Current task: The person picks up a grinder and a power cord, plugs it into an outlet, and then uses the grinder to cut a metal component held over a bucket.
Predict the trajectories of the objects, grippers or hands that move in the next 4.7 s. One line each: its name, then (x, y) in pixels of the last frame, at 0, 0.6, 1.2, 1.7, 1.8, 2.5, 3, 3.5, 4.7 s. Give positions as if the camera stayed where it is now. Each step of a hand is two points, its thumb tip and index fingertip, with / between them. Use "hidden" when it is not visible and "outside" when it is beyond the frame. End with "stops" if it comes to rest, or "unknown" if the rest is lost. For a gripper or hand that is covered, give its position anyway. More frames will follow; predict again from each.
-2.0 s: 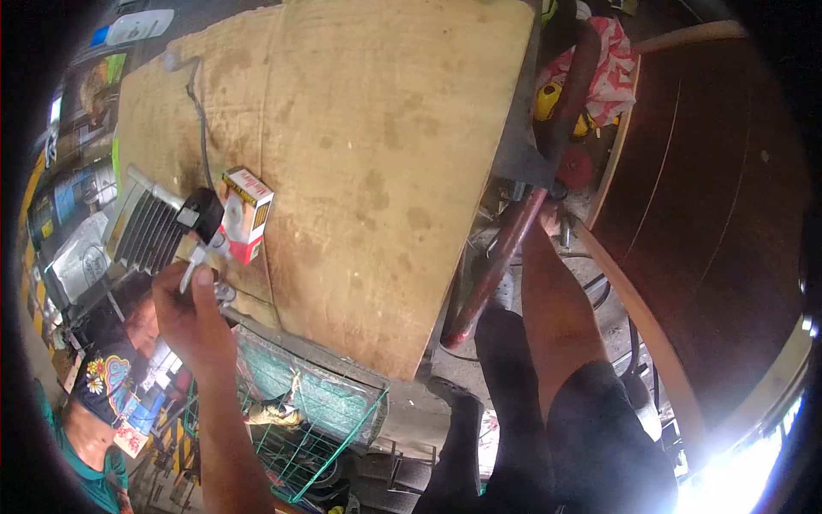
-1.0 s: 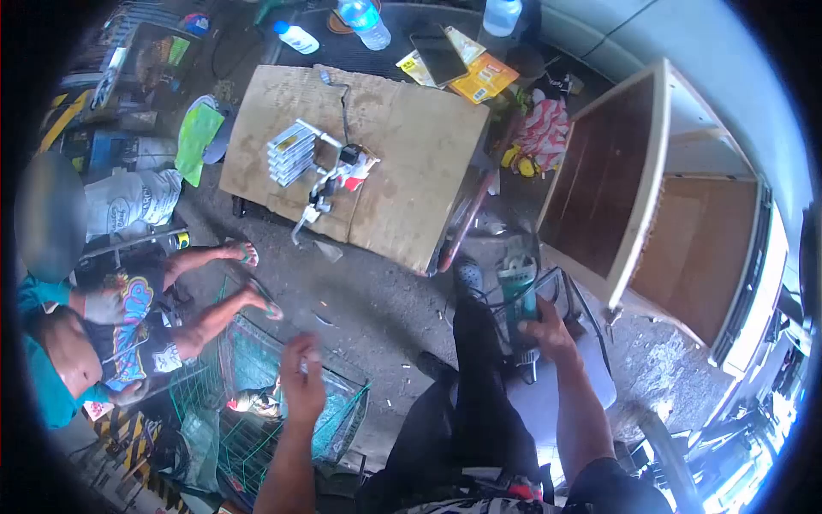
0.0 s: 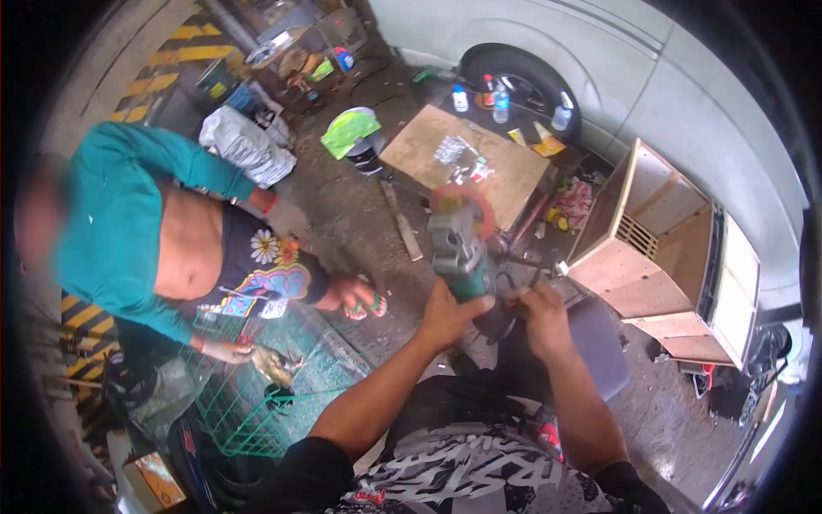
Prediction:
green angle grinder with red disc: (465, 263) (331, 87) (378, 77) (321, 114) (315, 122) (343, 109) (339, 120) (334, 130) (206, 133)
black power cord with white plug: (539, 272) (642, 230) hidden hidden hidden (566, 179) hidden hidden (309, 32)
left hand: (488, 296)/(466, 260) (310, 65)/(344, 53) (399, 86)/(389, 89) (347, 114)/(339, 119) (341, 121)/(333, 126) (340, 105)/(358, 111) unknown
right hand: (521, 290)/(516, 294) (689, 245)/(675, 251) (578, 118)/(563, 118) (542, 106)/(534, 107) (549, 115)/(540, 120) (571, 192)/(568, 196) unknown

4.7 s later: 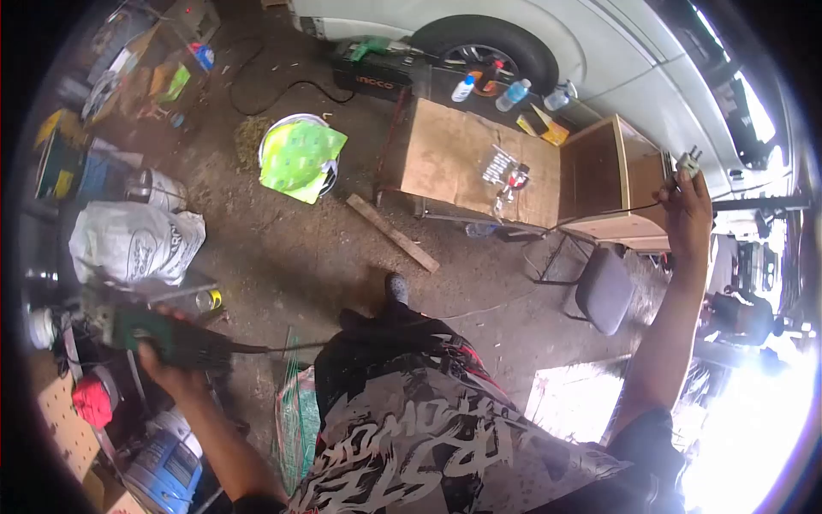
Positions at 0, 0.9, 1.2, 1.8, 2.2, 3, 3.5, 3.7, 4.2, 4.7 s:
green angle grinder with red disc: (157, 334) (583, 238) (634, 253) (610, 267) (608, 284) (461, 323) hidden hidden hidden hidden
black power cord with white plug: (687, 167) (578, 263) (611, 257) (567, 283) (583, 299) (449, 319) (138, 398) (69, 359) hidden hidden
left hand: (140, 348)/(149, 307) (554, 250)/(550, 223) (614, 263)/(599, 254) (602, 278)/(577, 280) (608, 300)/(575, 302) (445, 352)/(429, 325) outside/(143, 429) unknown
right hand: (682, 166)/(673, 166) (576, 270)/(576, 257) (613, 264)/(608, 253) (580, 280)/(578, 281) (583, 279)/(581, 278) (487, 330)/(479, 307) (173, 454)/(164, 421) (89, 406)/(94, 397) unknown

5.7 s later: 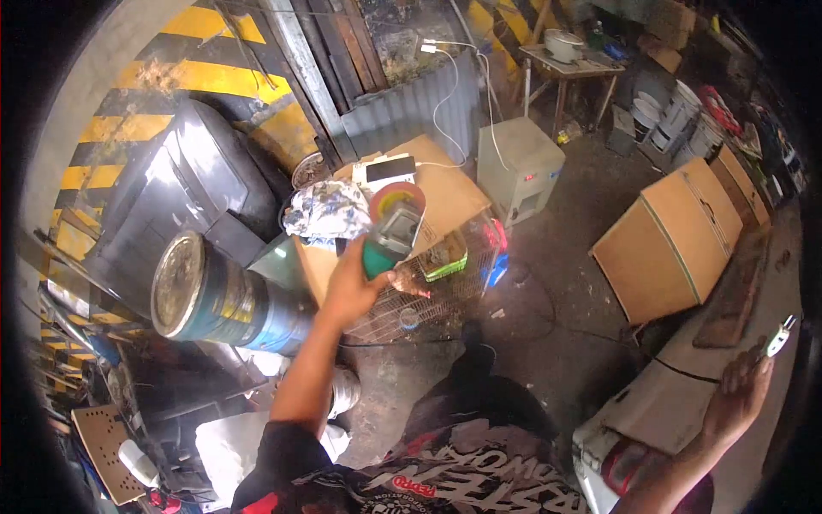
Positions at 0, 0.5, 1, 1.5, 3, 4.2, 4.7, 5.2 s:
green angle grinder with red disc: (385, 244) (422, 212) (426, 216) (420, 211) (420, 211) (396, 97) (416, 84) (413, 67)
black power cord with white plug: (778, 339) (624, 133) (538, 94) (459, 64) (428, 55) stops
left hand: (391, 276)/(368, 237) (427, 224)/(422, 204) (430, 231)/(417, 207) (407, 100)/(398, 85) (392, 120)/(390, 113) (418, 96)/(409, 101) (433, 78)/(427, 83) (430, 63)/(414, 63)
right hand: (765, 362)/(761, 337) (632, 148)/(630, 155) (549, 107)/(550, 105) (464, 72)/(464, 69) (431, 57)/(433, 56) stops

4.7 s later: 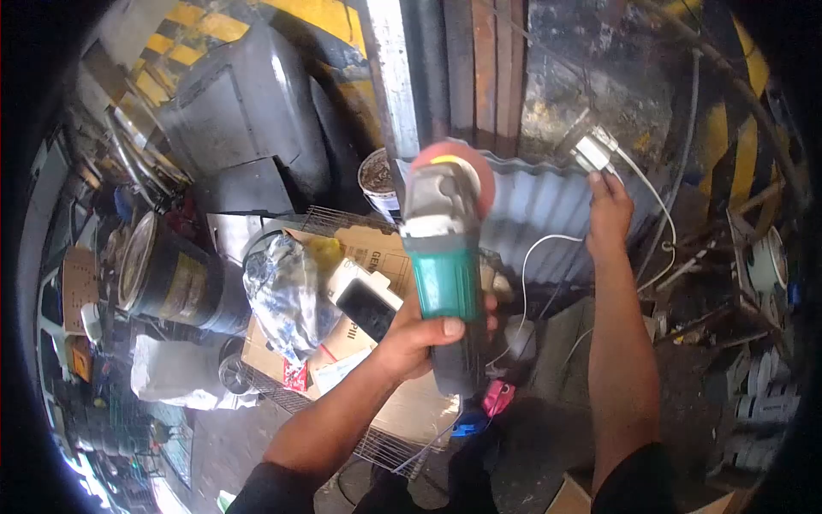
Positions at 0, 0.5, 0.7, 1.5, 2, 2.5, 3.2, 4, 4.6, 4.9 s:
green angle grinder with red disc: (446, 270) (507, 192) (486, 202) (522, 152) (545, 163) (471, 209) outside (136, 504) (132, 469) (134, 462)
left hand: (456, 328)/(479, 281) (532, 232)/(523, 182) (516, 243)/(504, 191) (553, 187)/(542, 156) (573, 203)/(563, 175) (520, 259)/(507, 209) outside outside (164, 504)/(145, 489) outside
right hand: (592, 172)/(593, 168) (590, 176)/(586, 172) (590, 174)/(585, 170) (591, 176)/(584, 176) (592, 182)/(584, 179) (590, 240)/(598, 220) outside (127, 496)/(139, 490) (130, 468)/(137, 467) (132, 468)/(137, 465)

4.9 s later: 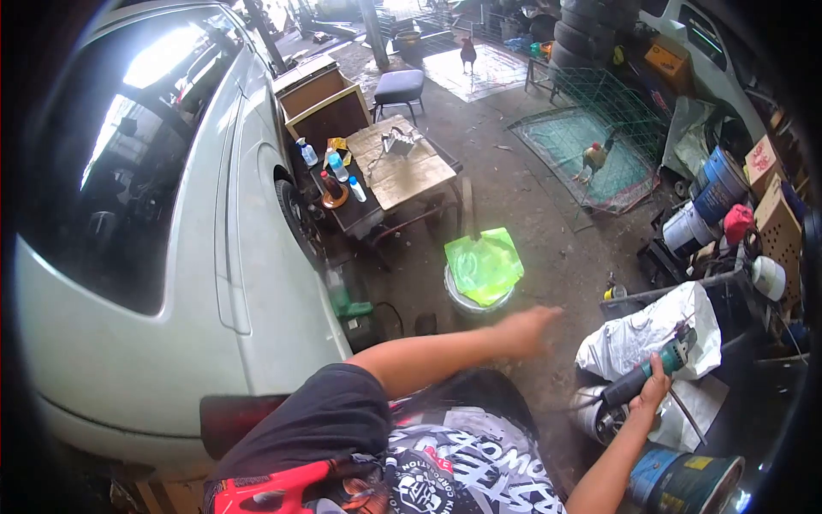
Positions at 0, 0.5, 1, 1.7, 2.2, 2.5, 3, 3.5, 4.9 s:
green angle grinder with red disc: (658, 365) (600, 306) (573, 288) (534, 273) (538, 306) (526, 330) (521, 326) (512, 308) (496, 312)
finned metal component with pipes: (398, 141) (398, 141) (404, 139) (434, 158) (500, 247) (497, 274) (481, 283) (480, 282) (492, 271)
left hand: (543, 351)/(555, 308) (387, 153)/(378, 160) (400, 133)/(387, 147) (424, 150)/(426, 156) (497, 239)/(482, 231) (497, 264)/(480, 260) (485, 259)/(465, 262) (490, 263)/(478, 257) (484, 276)/(486, 261)
right hand: (656, 353)/(651, 356) (593, 294)/(601, 301) (558, 287)/(569, 298) (534, 263)/(538, 277) (530, 300)/(534, 307) (518, 325)/(522, 328) (512, 323)/(514, 327) (502, 306)/(503, 310) (484, 310)/(491, 319)

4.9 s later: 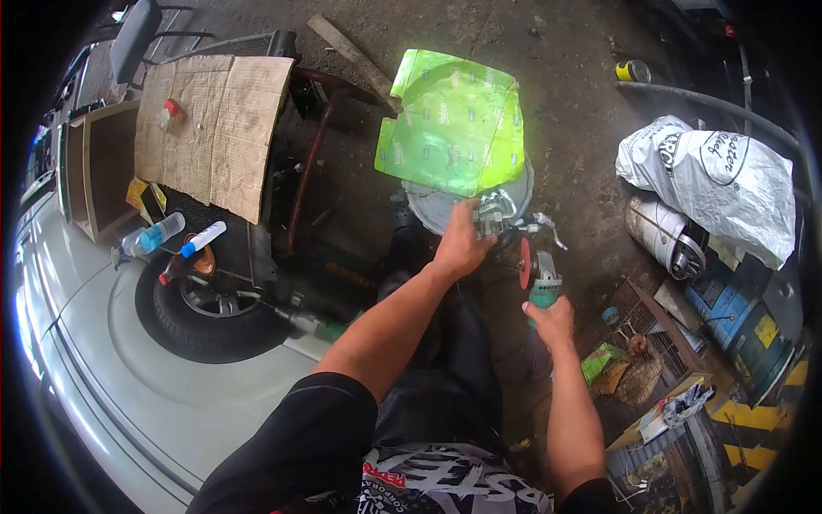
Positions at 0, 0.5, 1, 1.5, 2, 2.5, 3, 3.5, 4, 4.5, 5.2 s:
green angle grinder with red disc: (543, 290) (542, 284) (541, 282) (541, 279) (542, 275) stops
right hand: (527, 305)/(540, 305) (526, 299)/(539, 301) (524, 297)/(537, 301) (524, 296)/(535, 300) (526, 291)/(534, 296) stops

